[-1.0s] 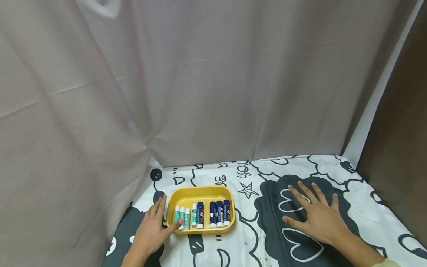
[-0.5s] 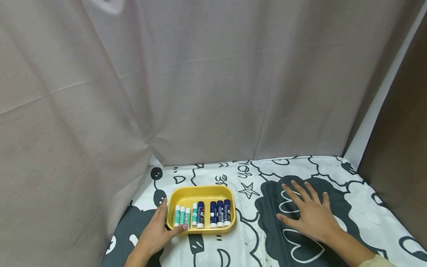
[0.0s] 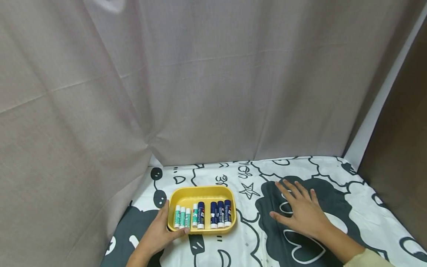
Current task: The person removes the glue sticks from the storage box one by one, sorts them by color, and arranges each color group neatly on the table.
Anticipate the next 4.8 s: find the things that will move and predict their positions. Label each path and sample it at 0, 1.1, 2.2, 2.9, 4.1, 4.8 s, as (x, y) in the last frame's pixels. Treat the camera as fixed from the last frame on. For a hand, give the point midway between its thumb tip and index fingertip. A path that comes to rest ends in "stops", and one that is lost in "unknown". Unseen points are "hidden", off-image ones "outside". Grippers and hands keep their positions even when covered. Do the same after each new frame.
dark blue glue stick: (201, 215) (201, 215) (201, 215) (201, 215) (198, 215) (190, 216)
right hand: (278, 196) (255, 189) (225, 192) (214, 198) (208, 199) (196, 209)

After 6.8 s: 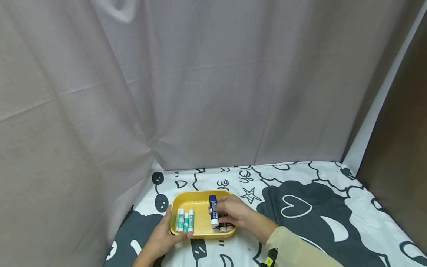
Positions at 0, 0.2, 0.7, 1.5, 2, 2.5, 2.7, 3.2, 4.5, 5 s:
dark blue glue stick: (213, 210) (220, 209) (239, 208) (257, 212) stops
right hand: (220, 204) (226, 203) (243, 202) (260, 205) (264, 208) (262, 197) (257, 194) (243, 193) (226, 199) (221, 202)

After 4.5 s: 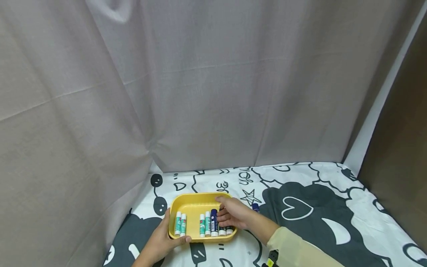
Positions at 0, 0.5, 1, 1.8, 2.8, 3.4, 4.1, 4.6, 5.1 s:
dark blue glue stick: (214, 222) (209, 223) (200, 224) (196, 223) (200, 221) (203, 217) (213, 213) (229, 214) (245, 214)
right hand: (225, 201) (220, 204) (211, 210) (201, 214) (205, 214) (207, 210) (217, 206) (232, 206) (248, 205)

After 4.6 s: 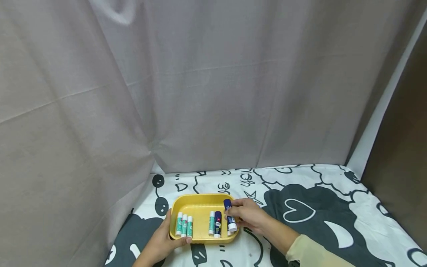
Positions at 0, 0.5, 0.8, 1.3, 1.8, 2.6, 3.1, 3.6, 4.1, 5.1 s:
dark blue glue stick: (230, 215) (248, 219) (258, 222) (273, 225) (276, 226) (276, 229) (272, 227) stops
right hand: (233, 207) (249, 207) (259, 208) (272, 212) (277, 214) (278, 212) (276, 200) (266, 196) (258, 194) (239, 196)

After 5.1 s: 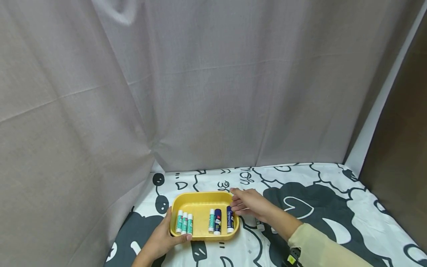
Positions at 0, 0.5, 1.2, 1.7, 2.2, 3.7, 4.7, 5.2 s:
dark blue glue stick with red mark: (218, 222) (218, 222) (218, 222) (218, 222) (215, 222) (199, 221) (194, 222) (200, 221)
right hand: (238, 194) (235, 195) (230, 200) (227, 202) (223, 208) (209, 212) (199, 219) (206, 216)

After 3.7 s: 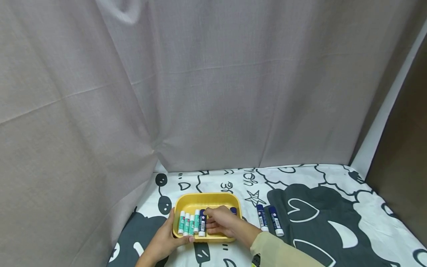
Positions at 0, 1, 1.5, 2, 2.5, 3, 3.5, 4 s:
dark blue glue stick with red mark: (202, 222) (197, 223) (203, 223) (207, 221) (212, 219) (216, 217) (223, 215) (231, 197)
right hand: (212, 213) (202, 220) (209, 218) (214, 214) (218, 212) (222, 210) (229, 208) (237, 187)

